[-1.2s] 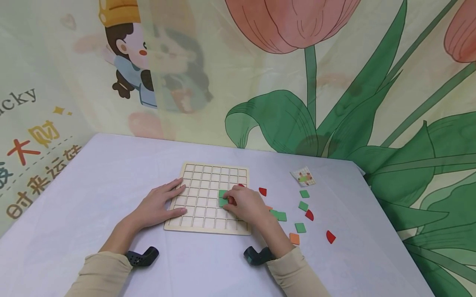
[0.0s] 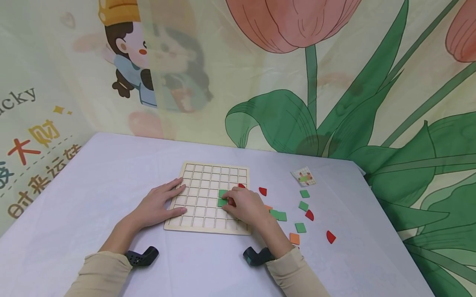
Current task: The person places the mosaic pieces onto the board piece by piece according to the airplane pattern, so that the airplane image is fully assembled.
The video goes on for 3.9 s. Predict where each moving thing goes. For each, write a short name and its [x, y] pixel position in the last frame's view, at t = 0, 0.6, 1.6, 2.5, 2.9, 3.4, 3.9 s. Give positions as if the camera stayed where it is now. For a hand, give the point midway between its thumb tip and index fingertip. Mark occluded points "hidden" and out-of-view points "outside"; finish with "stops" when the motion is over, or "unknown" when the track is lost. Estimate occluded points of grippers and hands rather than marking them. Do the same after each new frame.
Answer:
right hand: [221, 206] [221, 206] [222, 204] [246, 188] [259, 184] [278, 183] [293, 185]

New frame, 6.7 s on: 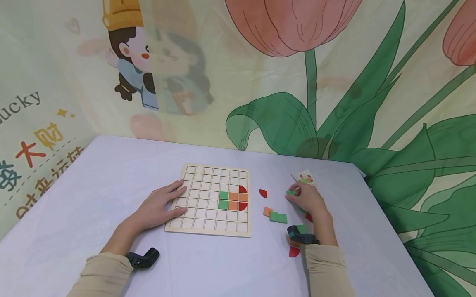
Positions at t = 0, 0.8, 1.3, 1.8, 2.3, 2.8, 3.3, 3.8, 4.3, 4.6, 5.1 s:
green square mosaic tile: [291, 193] [283, 192] [281, 191] [278, 191] [276, 192] [275, 192] stops
right hand: [288, 195] [280, 193] [278, 193] [276, 192] [273, 192] stops

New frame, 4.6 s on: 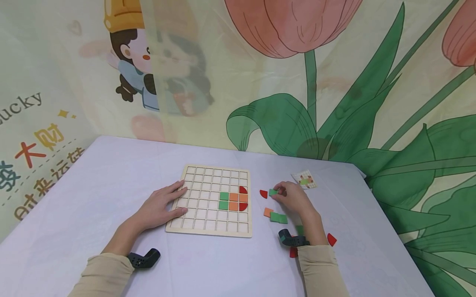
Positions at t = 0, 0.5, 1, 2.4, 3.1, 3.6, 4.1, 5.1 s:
green square mosaic tile: [273, 192] [272, 191] [265, 189] [245, 192] [228, 192] [221, 188] [217, 193] [215, 196]
right hand: [272, 194] [270, 193] [264, 192] [243, 195] [228, 195] [219, 192] [215, 195] [213, 198]

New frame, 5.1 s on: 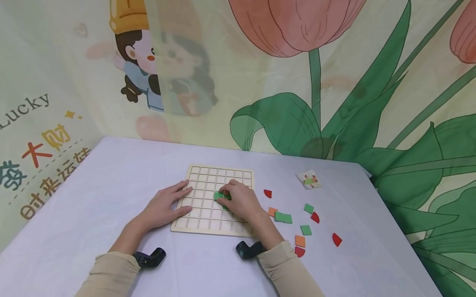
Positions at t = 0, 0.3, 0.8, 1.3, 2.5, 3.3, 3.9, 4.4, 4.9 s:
right hand: [217, 198] [216, 198] [217, 198] [217, 197] [217, 196] [217, 196] [217, 196] [221, 192] [247, 180]

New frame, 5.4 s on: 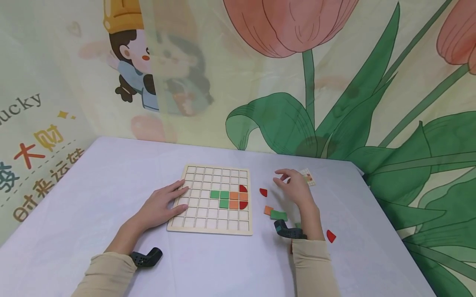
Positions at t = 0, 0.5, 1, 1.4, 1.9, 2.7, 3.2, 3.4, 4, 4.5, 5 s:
green square mosaic tile: [304, 206] [304, 206] [303, 207] [302, 206] [286, 200] [281, 196] [281, 194] [281, 194] [281, 193] [279, 193] [274, 185]
right hand: [273, 177] [293, 185] [301, 201] [298, 202] [283, 197] [277, 199] [277, 197] [277, 196] [278, 196] [277, 195] [272, 188]

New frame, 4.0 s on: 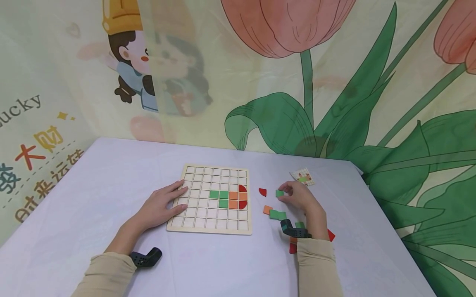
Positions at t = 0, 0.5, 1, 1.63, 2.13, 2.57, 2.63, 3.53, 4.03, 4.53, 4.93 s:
green square mosaic tile: [280, 193] [278, 192] [273, 184] [262, 182] [257, 181] [252, 181] [252, 181] [233, 186] [222, 189] [216, 190] [212, 191]
right hand: [278, 195] [276, 194] [271, 187] [261, 185] [255, 184] [250, 183] [249, 183] [231, 188] [220, 192] [213, 191] [210, 192]

